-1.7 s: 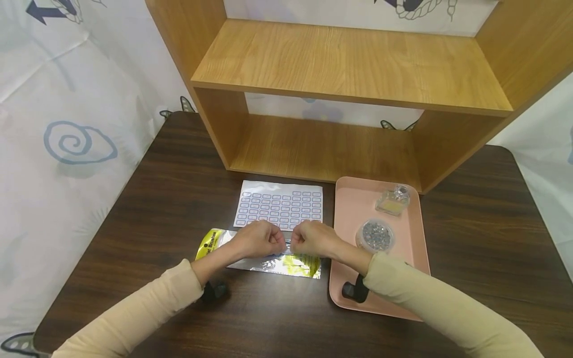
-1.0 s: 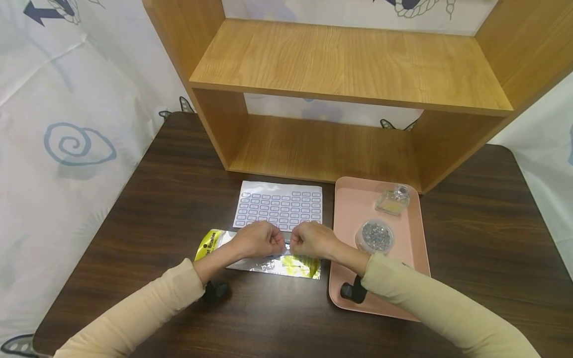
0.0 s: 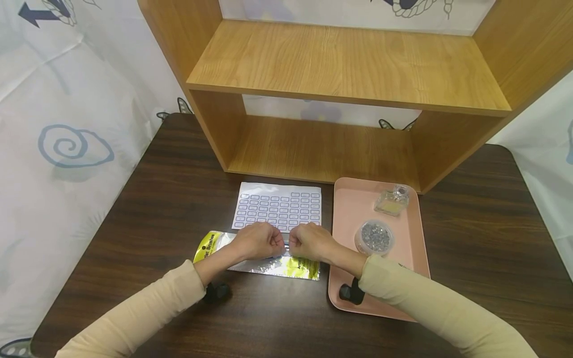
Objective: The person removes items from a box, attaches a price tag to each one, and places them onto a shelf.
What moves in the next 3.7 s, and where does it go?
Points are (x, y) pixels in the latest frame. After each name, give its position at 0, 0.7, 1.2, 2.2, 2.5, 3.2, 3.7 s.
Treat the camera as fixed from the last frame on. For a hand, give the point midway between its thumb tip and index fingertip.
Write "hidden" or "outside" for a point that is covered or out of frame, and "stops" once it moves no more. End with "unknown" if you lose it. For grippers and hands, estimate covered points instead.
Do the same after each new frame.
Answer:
left hand: (274, 251) (274, 251) (274, 251) (216, 163) (194, 135) (201, 114) (200, 117)

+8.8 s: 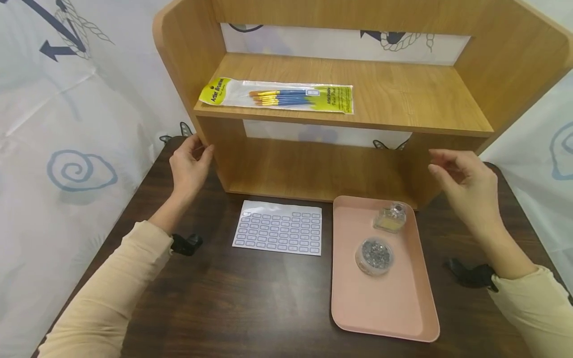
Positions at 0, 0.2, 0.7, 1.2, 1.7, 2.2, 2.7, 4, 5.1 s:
round clear tub of silver pieces: (374, 257) (374, 257) (374, 257) (374, 257) (374, 257) (377, 256) (376, 255) (296, 253) (284, 269)
left hand: (202, 141) (203, 141) (198, 157) (301, 220) (359, 247) (371, 251) (370, 252) (293, 252) (280, 268)
right hand: (422, 161) (422, 187) (410, 210) (405, 216) stops

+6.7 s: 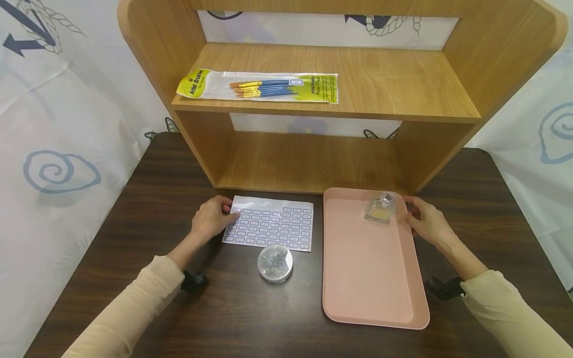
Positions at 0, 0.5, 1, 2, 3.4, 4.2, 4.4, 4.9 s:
small blue-bordered price sticker: (287, 209) (287, 209) (287, 207) (286, 207) (283, 205) (284, 196) stops
right hand: (396, 207) (396, 207) (413, 204) (301, 204) (291, 199) (299, 200) (301, 197) (292, 184)

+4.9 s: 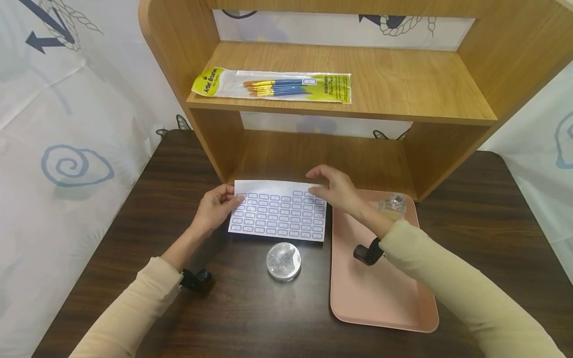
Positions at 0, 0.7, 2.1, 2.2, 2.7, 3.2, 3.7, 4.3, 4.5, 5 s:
small blue-bordered price sticker: (297, 194) (302, 197) (304, 200) (304, 200) (304, 201) (304, 201) (304, 199) (309, 194) (312, 203) (309, 219)
left hand: (235, 198) (239, 197) (242, 198) (242, 198) (243, 199) (243, 200) (241, 200) (235, 202) (233, 200) (274, 217)
right hand: (302, 183) (291, 196) (295, 200) (294, 199) (295, 201) (295, 201) (295, 198) (302, 192) (303, 203) (301, 220)

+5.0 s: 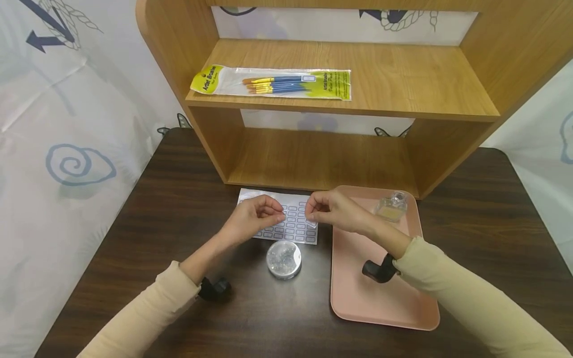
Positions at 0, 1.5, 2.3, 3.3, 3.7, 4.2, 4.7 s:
small blue-bordered price sticker: (309, 218) (293, 263) (282, 274) stops
left hand: (274, 215) (279, 261) (270, 280) (270, 278) (270, 277) (270, 277) (268, 273)
right hand: (301, 218) (290, 265) (282, 278) (282, 274) (283, 270) (281, 256) (282, 252)

